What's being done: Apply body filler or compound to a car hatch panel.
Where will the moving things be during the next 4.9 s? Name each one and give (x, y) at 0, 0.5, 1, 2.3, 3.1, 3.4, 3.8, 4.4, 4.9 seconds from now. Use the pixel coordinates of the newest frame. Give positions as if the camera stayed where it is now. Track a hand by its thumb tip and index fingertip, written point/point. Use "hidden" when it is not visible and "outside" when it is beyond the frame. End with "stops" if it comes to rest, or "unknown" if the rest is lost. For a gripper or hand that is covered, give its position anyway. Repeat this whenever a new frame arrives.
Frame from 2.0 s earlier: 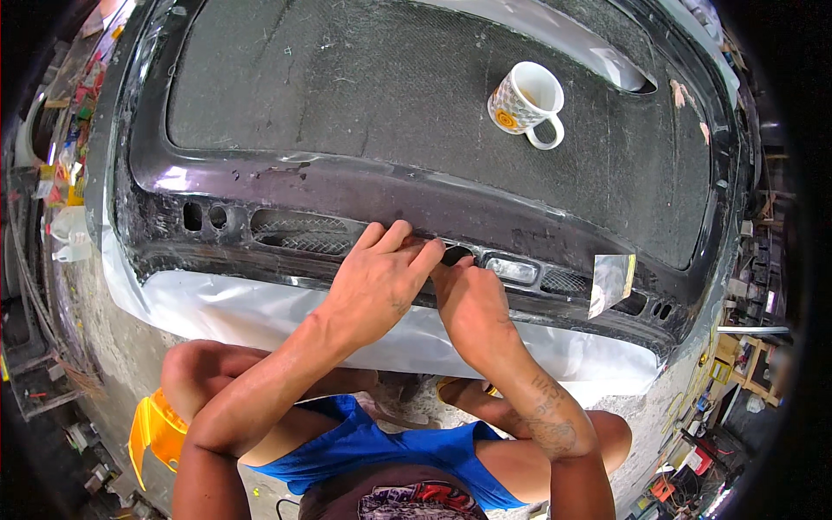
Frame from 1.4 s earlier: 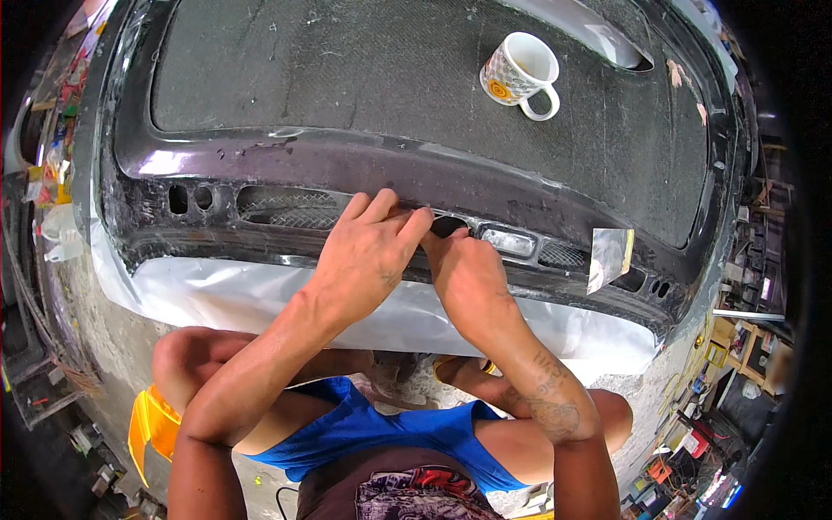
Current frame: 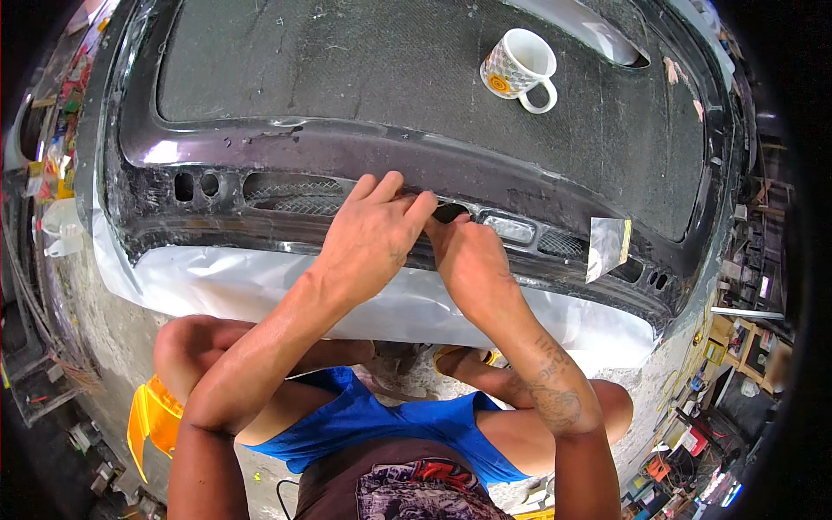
right hand: (446, 237)/(433, 227) (444, 238)/(427, 213) (444, 239)/(427, 213) (442, 240)/(437, 234) (444, 238)/(437, 227) (442, 245)/(434, 217) (442, 234)/(423, 210) stops

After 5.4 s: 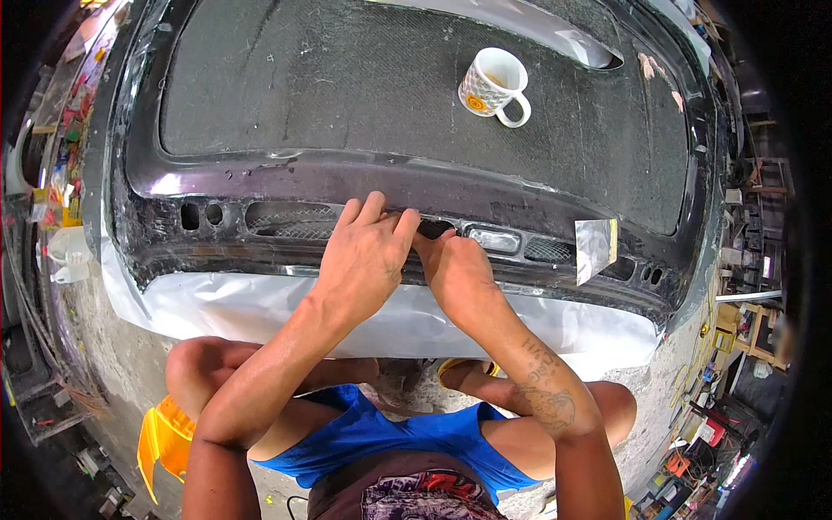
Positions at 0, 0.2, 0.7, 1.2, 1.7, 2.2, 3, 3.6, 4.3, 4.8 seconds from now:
small white glue tube: hidden hidden hidden hidden (408, 228) (343, 234) (227, 379) (314, 364) hidden hidden
left hand: (392, 244)/(410, 222) (393, 244)/(410, 221) (396, 248)/(416, 220) (395, 249)/(411, 222) (381, 254)/(391, 230) (324, 245)/(328, 227) (232, 397)/(235, 385) (320, 378)/(315, 373) (256, 309)/(260, 302) (405, 286)/(383, 271)
right hand: (434, 256)/(415, 230) (434, 254)/(416, 234) (436, 252)/(430, 250) (435, 253)/(415, 231) (436, 251)/(417, 229) (435, 242)/(421, 230) (499, 226)/(461, 186) (492, 231)/(453, 186) (457, 245)/(426, 221) (447, 263)/(427, 239)

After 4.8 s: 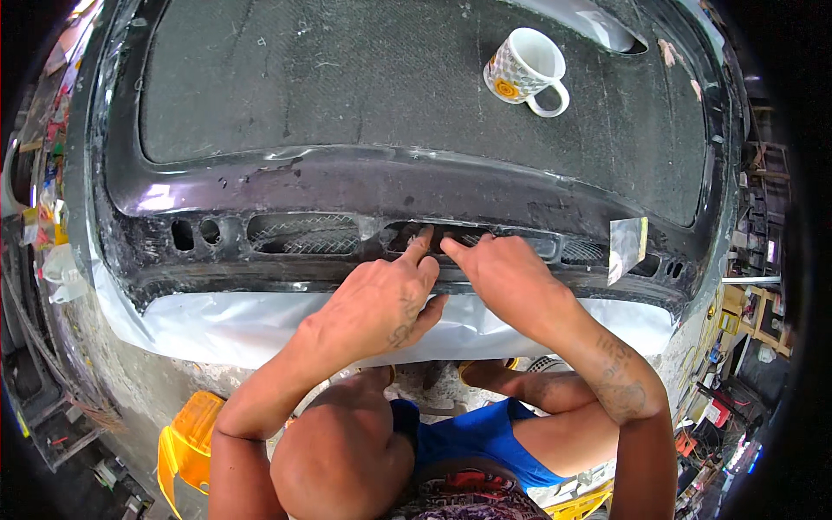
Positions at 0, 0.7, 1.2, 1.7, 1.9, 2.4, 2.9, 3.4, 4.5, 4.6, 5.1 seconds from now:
left hand: (438, 300)/(412, 285) (443, 295)/(425, 275) (449, 294)/(432, 268) (441, 291)/(432, 271) (434, 286)/(429, 269) (434, 286)/(429, 270) (440, 289)/(432, 274) (431, 276)/(435, 252) (413, 227)/(417, 215) (412, 230)/(418, 218) (422, 241)/(423, 225)
right hand: (477, 269)/(454, 242) (480, 286)/(455, 250) (483, 286)/(455, 246) (475, 278)/(454, 248) (474, 279)/(457, 253) (473, 279)/(454, 250) (474, 279)/(453, 248) (469, 263)/(459, 252) (460, 241)/(444, 231) (467, 241)/(436, 222) (456, 237)/(455, 237)

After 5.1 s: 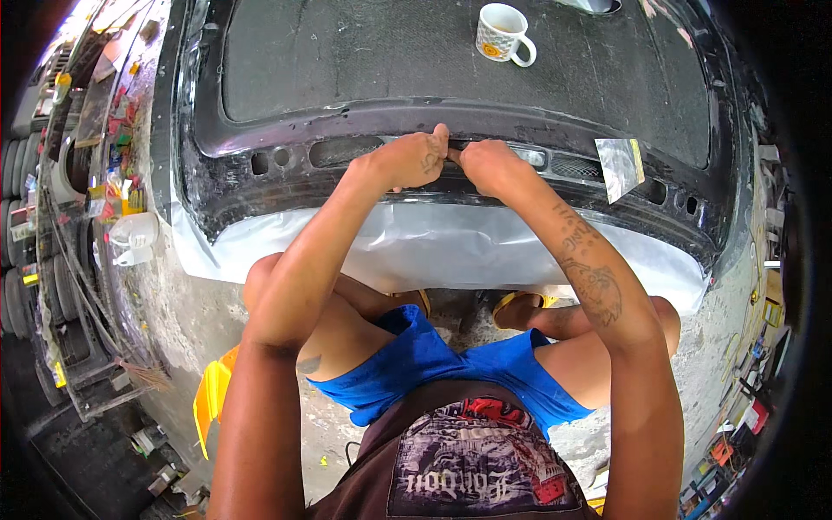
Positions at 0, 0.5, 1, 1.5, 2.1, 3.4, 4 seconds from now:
left hand: (434, 160)/(436, 151) (427, 165)/(431, 152) (427, 193)/(436, 154) (398, 187)/(399, 152) (399, 195)/(398, 151) (449, 202)/(439, 176) (450, 199)/(440, 175)

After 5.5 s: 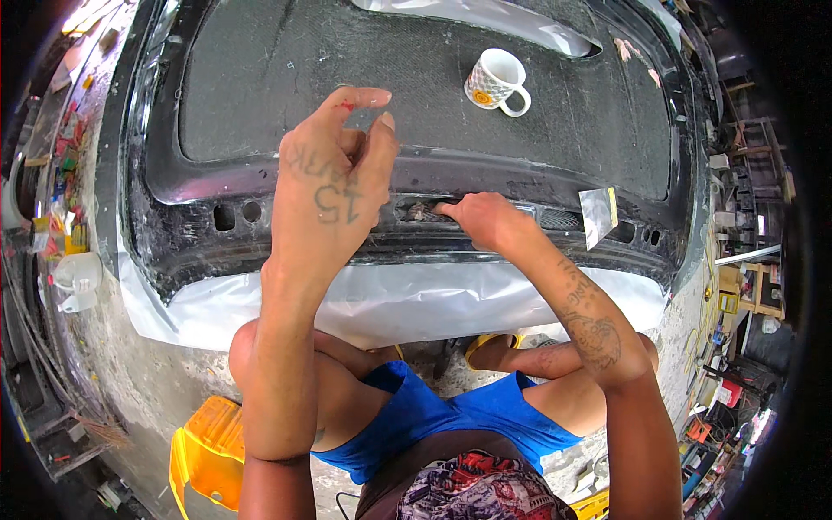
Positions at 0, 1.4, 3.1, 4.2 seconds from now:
left hand: (386, 128)/(385, 112) (433, 241)/(429, 220) (429, 234)/(423, 218) (431, 231)/(427, 209)
right hand: (479, 225)/(438, 208) (462, 224)/(437, 213) (430, 223)/(420, 214) (441, 219)/(431, 213)

